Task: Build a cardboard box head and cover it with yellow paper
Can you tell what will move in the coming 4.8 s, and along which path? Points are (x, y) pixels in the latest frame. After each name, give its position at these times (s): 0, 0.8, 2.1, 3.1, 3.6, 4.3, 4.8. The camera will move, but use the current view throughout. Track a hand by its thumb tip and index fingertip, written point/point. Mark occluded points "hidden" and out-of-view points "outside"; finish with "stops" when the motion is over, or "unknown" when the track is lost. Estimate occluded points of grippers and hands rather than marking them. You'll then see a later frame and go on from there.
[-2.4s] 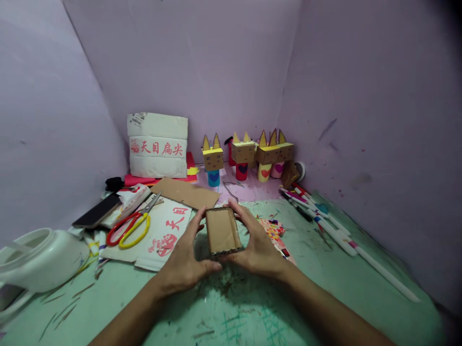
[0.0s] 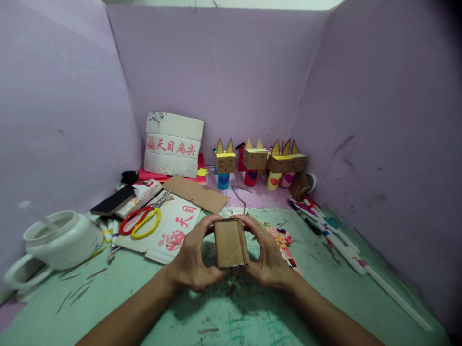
small brown cardboard box: (231, 243) (231, 233) (232, 242) (219, 226) (216, 224) stops
colorful patterned hot glue gun: (282, 241) (282, 241) (282, 241) (273, 240) (276, 230) (265, 249) (269, 249)
left hand: (227, 266)/(223, 221) (233, 259)/(223, 212) (230, 267)/(220, 219) (220, 245)/(208, 206) (219, 244)/(206, 205) (215, 241)/(210, 204) (214, 240)/(206, 202)
right hand: (234, 258)/(233, 219) (237, 256)/(236, 211) (238, 265)/(237, 217) (275, 242)/(289, 253) (272, 248)/(269, 244) (266, 268)/(260, 262) (269, 266)/(263, 262)

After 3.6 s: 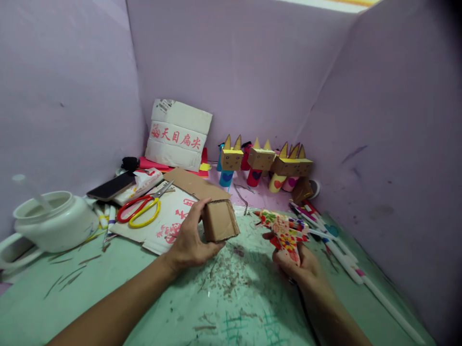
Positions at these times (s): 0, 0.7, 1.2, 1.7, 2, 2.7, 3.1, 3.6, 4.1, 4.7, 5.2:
colorful patterned hot glue gun: (284, 232) (270, 250) (274, 250) (272, 257) (281, 260) (271, 256) (266, 256) (267, 255) (264, 257) (264, 259) (271, 256)
right hand: (277, 250)/(271, 245) (269, 269)/(262, 263) (271, 268)/(264, 263) (270, 273)/(262, 251) (275, 270)/(271, 251) (269, 273)/(261, 254) (266, 274)/(265, 283) (267, 275)/(263, 279) (266, 277)/(258, 270) (264, 280)/(262, 286) (269, 272)/(265, 271)

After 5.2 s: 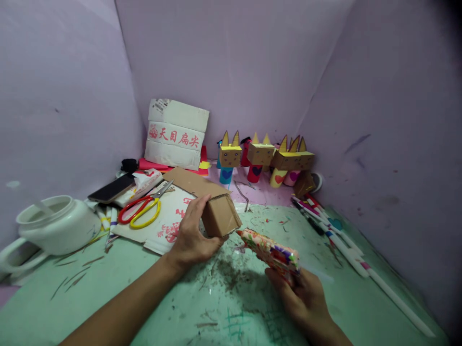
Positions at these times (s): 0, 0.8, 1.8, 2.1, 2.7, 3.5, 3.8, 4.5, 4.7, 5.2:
small brown cardboard box: (221, 215) (222, 217) (225, 222) (228, 221) (237, 232) (237, 230) (238, 233) (240, 240) (241, 241) (241, 237)
colorful patterned hot glue gun: (271, 252) (266, 253) (258, 208) (262, 211) stops
left hand: (220, 232)/(212, 195) (219, 233)/(214, 196) (222, 240)/(215, 203) (230, 245)/(217, 203) (235, 252)/(228, 212) (239, 257)/(226, 211) (237, 256)/(227, 211) (235, 263)/(231, 216) (236, 263)/(232, 217) (235, 261)/(232, 208)
right hand: (269, 268)/(265, 268) (268, 273)/(260, 270) (258, 211)/(268, 226) (267, 222)/(264, 209) (249, 251)/(249, 238) (241, 253)/(245, 208) (244, 257)/(243, 212) (248, 265)/(246, 218) (248, 266)/(247, 219) (249, 259)/(251, 214)

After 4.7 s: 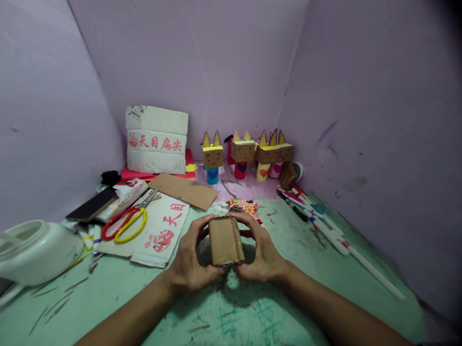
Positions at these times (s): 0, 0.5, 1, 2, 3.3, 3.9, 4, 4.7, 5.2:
small brown cardboard box: (226, 241) (226, 237) (213, 223) (223, 230) (228, 228) (224, 225) (223, 226) (222, 223) (229, 229)
left hand: (224, 263)/(214, 218) (223, 261)/(215, 209) (220, 243)/(203, 198) (208, 223)/(206, 207) (208, 232)/(200, 207) (212, 236)/(202, 207) (213, 234)/(203, 208) (216, 239)/(215, 212) (215, 234)/(207, 211)
right hand: (236, 264)/(230, 218) (236, 257)/(233, 213) (238, 247)/(227, 213) (238, 235)/(235, 206) (229, 244)/(232, 212) (226, 238)/(236, 213) (225, 238)/(235, 214) (234, 225)/(225, 213) (223, 255)/(236, 198)

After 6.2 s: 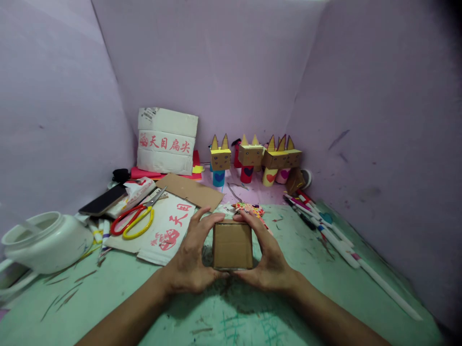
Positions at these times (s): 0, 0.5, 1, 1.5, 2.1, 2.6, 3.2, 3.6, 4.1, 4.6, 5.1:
small brown cardboard box: (232, 246) (233, 248) (233, 238) (214, 246) (223, 242) (218, 240) (215, 238) (210, 229) stops
colorful patterned hot glue gun: (250, 210) (250, 210) (250, 210) (250, 210) (250, 210) (250, 210) (253, 214) (250, 212) (271, 199) (267, 202) (250, 213)
left hand: (229, 271)/(224, 217) (231, 274)/(224, 223) (211, 258)/(214, 212) (220, 243)/(216, 211) (223, 248)/(214, 215) (220, 227)/(211, 217) (215, 228)/(205, 210) (209, 218)/(197, 207) (202, 216)/(202, 207) (210, 217)/(199, 206) (210, 218)/(197, 207)
right hand: (228, 269)/(240, 213) (230, 272)/(236, 223) (237, 259)/(238, 211) (236, 249)/(233, 208) (242, 230)/(236, 226) (250, 218)/(242, 212) (264, 209)/(259, 208) (249, 221)/(258, 217) (257, 216)/(260, 215) (262, 214)/(254, 216) (248, 232)/(245, 230)

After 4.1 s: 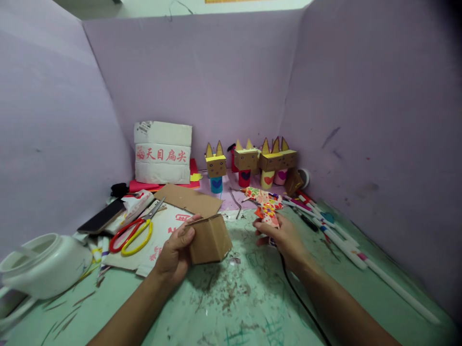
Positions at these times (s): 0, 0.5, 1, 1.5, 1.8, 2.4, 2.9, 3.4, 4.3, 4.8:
colorful patterned hot glue gun: (266, 205) (259, 209) (245, 221) (240, 230) (240, 231) (243, 231) (244, 230) (243, 232) (247, 229) (251, 223)
left hand: (198, 227)/(199, 217) (206, 227)/(196, 216) (207, 229)/(195, 217) (210, 233)/(194, 216) (213, 235)/(195, 217) (213, 234)/(195, 216) (211, 233)/(195, 216) (212, 233)/(196, 216) (207, 230)/(193, 215) (202, 225)/(192, 215)
right hand: (255, 222)/(258, 221) (258, 221)/(252, 223) (245, 241)/(243, 239) (242, 249)/(244, 250) (243, 250)/(243, 255) (244, 249)/(243, 254) (244, 247)/(247, 255) (241, 250)/(246, 258) (247, 243)/(257, 253) (250, 236)/(253, 242)

